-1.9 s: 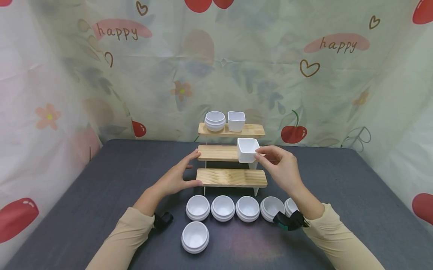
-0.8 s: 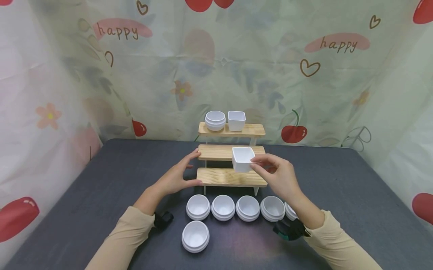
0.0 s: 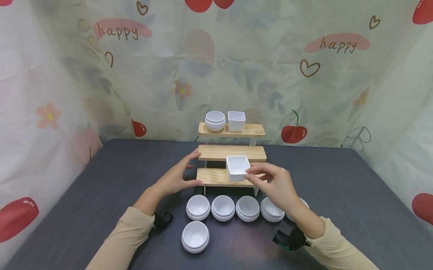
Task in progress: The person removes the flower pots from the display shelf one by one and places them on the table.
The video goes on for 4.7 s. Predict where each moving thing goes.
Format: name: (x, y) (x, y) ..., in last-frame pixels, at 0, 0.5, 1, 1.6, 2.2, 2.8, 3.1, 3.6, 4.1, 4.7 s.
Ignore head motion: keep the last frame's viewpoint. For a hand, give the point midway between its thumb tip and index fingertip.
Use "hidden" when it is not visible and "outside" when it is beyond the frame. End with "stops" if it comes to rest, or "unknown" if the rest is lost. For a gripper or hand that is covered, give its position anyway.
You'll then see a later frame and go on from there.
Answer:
wide white square flower pot: (238, 168) (237, 173) (236, 179) (232, 186) (230, 192) (229, 198) (229, 200) (228, 206) (226, 213) (225, 219)
right hand: (246, 173) (245, 179) (243, 184) (240, 192) (238, 197) (238, 202) (238, 204) (236, 209) (236, 216) (235, 221)

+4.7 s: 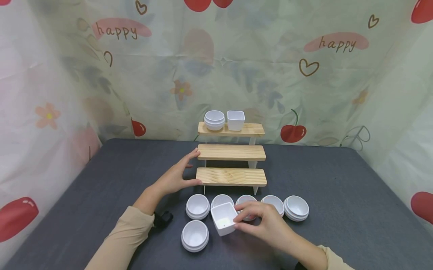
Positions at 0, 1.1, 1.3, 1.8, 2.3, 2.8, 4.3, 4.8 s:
wide white square flower pot: (225, 218) (223, 225) (223, 226) (223, 229) (222, 231) stops
right hand: (235, 220) (232, 226) (232, 227) (232, 230) (232, 231) (232, 236) (230, 228) (234, 200)

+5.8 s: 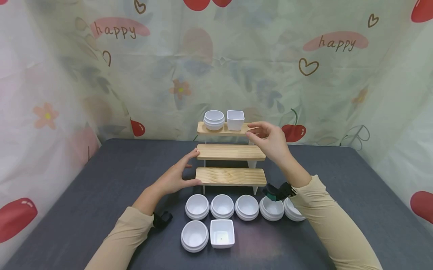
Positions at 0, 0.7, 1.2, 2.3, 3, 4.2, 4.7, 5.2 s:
narrow white square flower pot: (235, 120) (235, 120) (235, 120) (238, 122) (239, 124) (241, 143) (241, 154) (241, 162)
right hand: (246, 131) (242, 120) (239, 120) (243, 124) (244, 126) (248, 145) (249, 156) (249, 164)

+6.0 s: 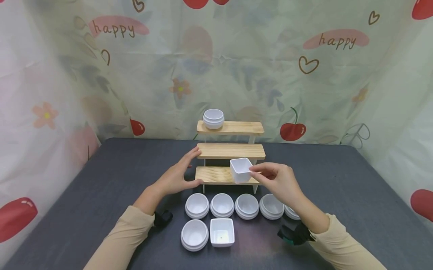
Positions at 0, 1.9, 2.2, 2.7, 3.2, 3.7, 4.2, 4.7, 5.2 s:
narrow white square flower pot: (242, 170) (244, 185) (245, 187) (246, 192) (246, 196) (247, 201) (249, 205) (249, 209) (249, 213)
right hand: (249, 172) (252, 186) (253, 189) (254, 193) (256, 199) (257, 203) (259, 206) (258, 209) (258, 213)

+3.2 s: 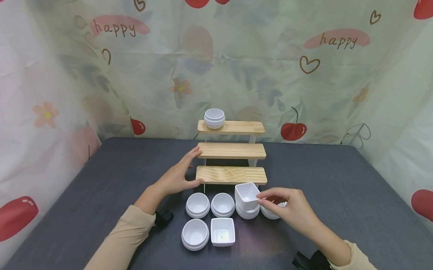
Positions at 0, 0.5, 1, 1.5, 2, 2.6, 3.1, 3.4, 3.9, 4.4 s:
narrow white square flower pot: (247, 196) (248, 201) (249, 204) (250, 208) (249, 212) (250, 218) (249, 223) (248, 227) (249, 231) (249, 232)
right hand: (257, 198) (258, 202) (259, 206) (259, 209) (258, 213) (259, 220) (257, 225) (257, 227) (257, 231) (256, 236)

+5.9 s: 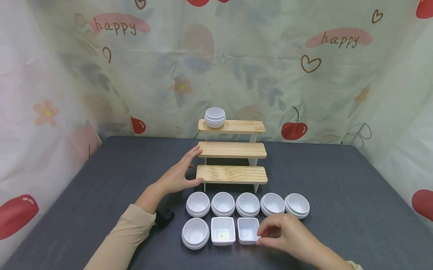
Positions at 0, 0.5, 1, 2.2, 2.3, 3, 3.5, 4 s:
right hand: (256, 236) (254, 220) (253, 195) (236, 134) (234, 130) (223, 119) (219, 119) (218, 119)

